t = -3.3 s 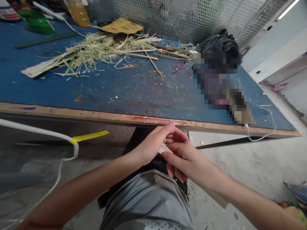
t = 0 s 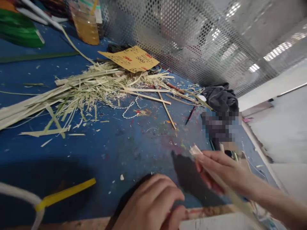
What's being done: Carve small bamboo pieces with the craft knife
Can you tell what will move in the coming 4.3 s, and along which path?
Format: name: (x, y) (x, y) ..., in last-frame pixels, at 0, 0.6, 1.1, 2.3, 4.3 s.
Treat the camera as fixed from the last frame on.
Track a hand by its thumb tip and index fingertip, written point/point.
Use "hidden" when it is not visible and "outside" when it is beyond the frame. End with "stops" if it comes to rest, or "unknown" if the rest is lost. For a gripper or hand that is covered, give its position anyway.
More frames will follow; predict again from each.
flat pale bamboo strip: (228, 190) outside (184, 151) (182, 168) (185, 171)
pink craft knife: (190, 114) (190, 114) (194, 109) (223, 139) (249, 226)
left hand: (178, 202)/(185, 201) (207, 203)/(198, 200) (205, 146)/(186, 156) (186, 171)/(199, 171) (207, 182)/(215, 182)
right hand: (196, 159)/(199, 175) (227, 147)/(214, 130) (192, 119)/(191, 116) (222, 145)/(227, 147) (235, 198)/(235, 202)

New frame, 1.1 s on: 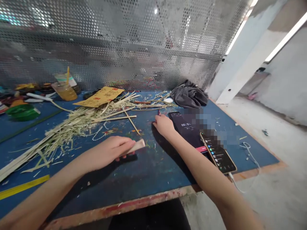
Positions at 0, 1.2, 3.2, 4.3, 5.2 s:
flat pale bamboo strip: (120, 153) (140, 167) (146, 168) stops
pink craft knife: (159, 114) (173, 130) (198, 195) (208, 215) (189, 204)
left hand: (138, 144)/(130, 156) (144, 169)/(159, 165) (165, 172)/(175, 170) (165, 170)/(177, 169) (169, 173)/(176, 170)
right hand: (154, 123)/(155, 121) (162, 137)/(168, 137) (190, 178)/(185, 181) (194, 184)/(192, 194) (178, 181)/(178, 188)

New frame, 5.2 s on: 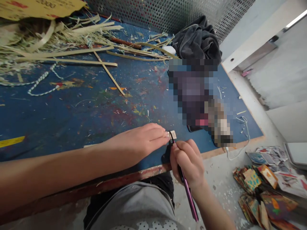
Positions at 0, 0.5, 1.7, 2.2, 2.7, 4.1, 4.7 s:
flat pale bamboo strip: (130, 142) (136, 143) (131, 142) (128, 141) (118, 121) (176, 95) (158, 97)
pink craft knife: (184, 179) (206, 176) (233, 140) (238, 151) (147, 128) stops
left hand: (163, 149)/(171, 145) (159, 144)/(170, 142) (156, 145)/(165, 143) (155, 139)/(157, 138) (151, 129)/(147, 128) (239, 125)/(180, 125) (194, 118)/(170, 119)
right hand: (173, 156)/(171, 163) (185, 150)/(184, 149) (228, 120)/(218, 115) (232, 126)/(223, 121) (155, 128)/(154, 131) (180, 129)/(176, 152) (220, 128)/(224, 121)

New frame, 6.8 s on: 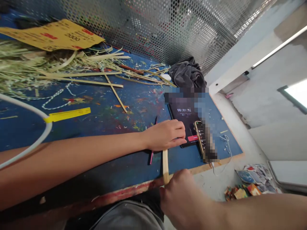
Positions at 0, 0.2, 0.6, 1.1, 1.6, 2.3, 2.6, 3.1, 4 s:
flat pale bamboo strip: (166, 157) (182, 133) (164, 110) (161, 106) (156, 115) (158, 120) (162, 127) (160, 133) (156, 130)
left hand: (187, 142)/(181, 142) (197, 128)/(189, 134) (174, 116)/(170, 112) (166, 107)/(168, 109) (165, 120)/(164, 122) (168, 125)/(157, 125) (169, 129)/(157, 130) (166, 133)/(154, 133) (164, 133)/(154, 133)
right hand: (164, 200)/(172, 211) (197, 148)/(206, 176) (206, 112)/(189, 140) (191, 114)/(183, 140) (177, 127)/(173, 158) (168, 143)/(182, 156) (178, 164)/(185, 167) (161, 178)/(178, 177) (160, 171)/(171, 173)

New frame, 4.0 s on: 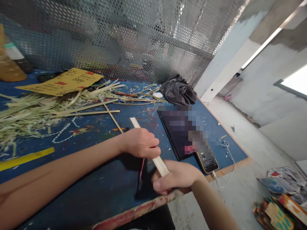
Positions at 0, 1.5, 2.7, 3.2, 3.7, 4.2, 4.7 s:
flat pale bamboo strip: (150, 148) (89, 102) (76, 99) (70, 107) (104, 130) (103, 128) (109, 125)
smartphone in pale case: (204, 153) (204, 153) (204, 153) (204, 153) (194, 144) (205, 138) (203, 127)
left hand: (158, 150)/(151, 150) (86, 105)/(88, 112) (91, 101)/(95, 110) (99, 105)/(96, 113) (121, 128)/(121, 129) (123, 126)/(122, 129) (126, 126)/(129, 124)
right hand: (154, 189)/(168, 190) (106, 105)/(113, 110) (110, 95)/(102, 84) (110, 96)/(116, 104) (187, 146)/(196, 135) (197, 133)/(205, 122) (164, 121)/(167, 108)

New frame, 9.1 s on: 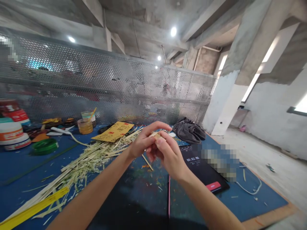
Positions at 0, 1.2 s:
right hand: (155, 137)/(152, 147) (155, 130)/(148, 131)

